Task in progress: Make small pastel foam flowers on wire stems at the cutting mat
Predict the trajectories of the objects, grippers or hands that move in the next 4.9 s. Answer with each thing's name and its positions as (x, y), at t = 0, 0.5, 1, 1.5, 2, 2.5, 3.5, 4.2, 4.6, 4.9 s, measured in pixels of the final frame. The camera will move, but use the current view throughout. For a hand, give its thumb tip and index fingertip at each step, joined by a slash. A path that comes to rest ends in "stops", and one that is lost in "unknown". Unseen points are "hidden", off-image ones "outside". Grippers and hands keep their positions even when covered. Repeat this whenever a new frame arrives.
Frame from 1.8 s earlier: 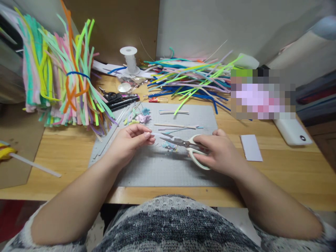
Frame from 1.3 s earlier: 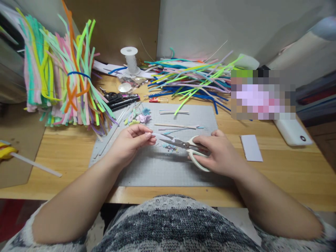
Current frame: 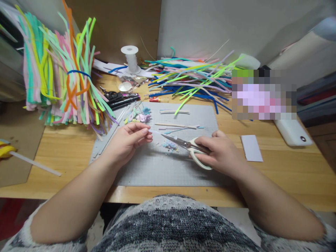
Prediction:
white-handled scissors: (189, 145) (189, 146) (189, 147) (189, 147) (188, 147) (188, 148) (197, 141) (194, 139) stops
left hand: (152, 131)/(148, 128) (156, 135)/(150, 134) (158, 138)/(153, 136) (158, 138)/(153, 136) (158, 138)/(152, 136) (158, 137)/(153, 134) (149, 129)/(143, 131) (143, 127)/(139, 129) (145, 127)/(140, 129) (145, 129)/(141, 129)
right hand: (193, 153)/(196, 150) (193, 154)/(195, 149) (193, 153)/(196, 149) (193, 153)/(195, 149) (192, 154)/(195, 151) (193, 153)/(196, 152) (202, 151)/(205, 146) (199, 147)/(202, 142) (200, 144)/(203, 137) (199, 145)/(202, 138)

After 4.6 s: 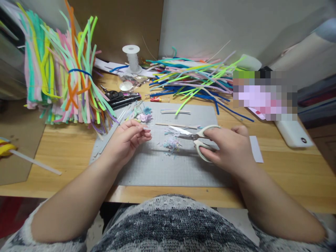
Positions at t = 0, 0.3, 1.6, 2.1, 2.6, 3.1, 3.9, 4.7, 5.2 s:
white-handled scissors: (196, 137) (195, 138) (194, 138) (193, 140) (199, 139) (207, 131) (196, 138) (195, 140) (194, 140)
left hand: (146, 127)/(141, 129) (146, 129)/(142, 129) (144, 130)/(142, 129) (147, 128)/(143, 126) (149, 130)/(148, 129) (144, 127)/(144, 125) (147, 129)/(146, 128) stops
right hand: (201, 145)/(204, 138) (200, 145)/(203, 139) (198, 144)/(203, 140) (198, 146)/(201, 143) (203, 147)/(204, 141) (211, 139)/(213, 134) (201, 145)/(203, 139) (200, 147)/(203, 144) (199, 147)/(201, 140)

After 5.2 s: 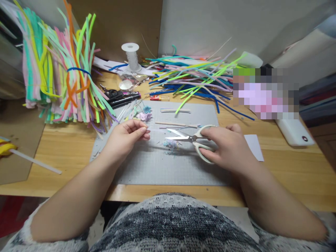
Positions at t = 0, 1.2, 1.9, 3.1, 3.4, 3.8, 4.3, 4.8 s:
white-handled scissors: (194, 139) (194, 141) (194, 141) (189, 144) (191, 142) (192, 141) (190, 142) (189, 143)
pale lavender pipe cleaner piece: (161, 131) (160, 130) (161, 132) (162, 136) (162, 133) (164, 136) (165, 138) (165, 138)
left hand: (151, 129)/(145, 128) (150, 128)/(144, 128) (151, 129)/(146, 129) (155, 132)/(150, 131) (151, 129)/(149, 129) (154, 133)/(152, 132) (157, 136)/(154, 134) (158, 137)/(154, 134)
right hand: (199, 146)/(201, 139) (199, 149)/(201, 146) (199, 148)/(200, 142) (195, 151)/(197, 149) (196, 148)/(201, 148) (197, 149)/(199, 142) (195, 149)/(198, 145) (195, 149)/(198, 146)

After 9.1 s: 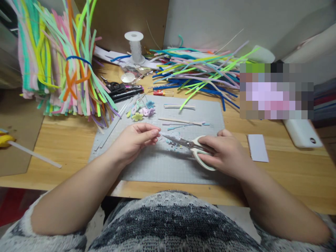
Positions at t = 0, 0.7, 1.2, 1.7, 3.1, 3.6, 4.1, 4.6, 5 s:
left hand: (162, 132)/(158, 132) (162, 132)/(159, 132) (161, 132)/(158, 132) (161, 133)/(158, 132) (158, 126)/(152, 130) (159, 126)/(151, 130) (159, 127)/(152, 131) (161, 127)/(152, 133) (160, 127)/(153, 135)

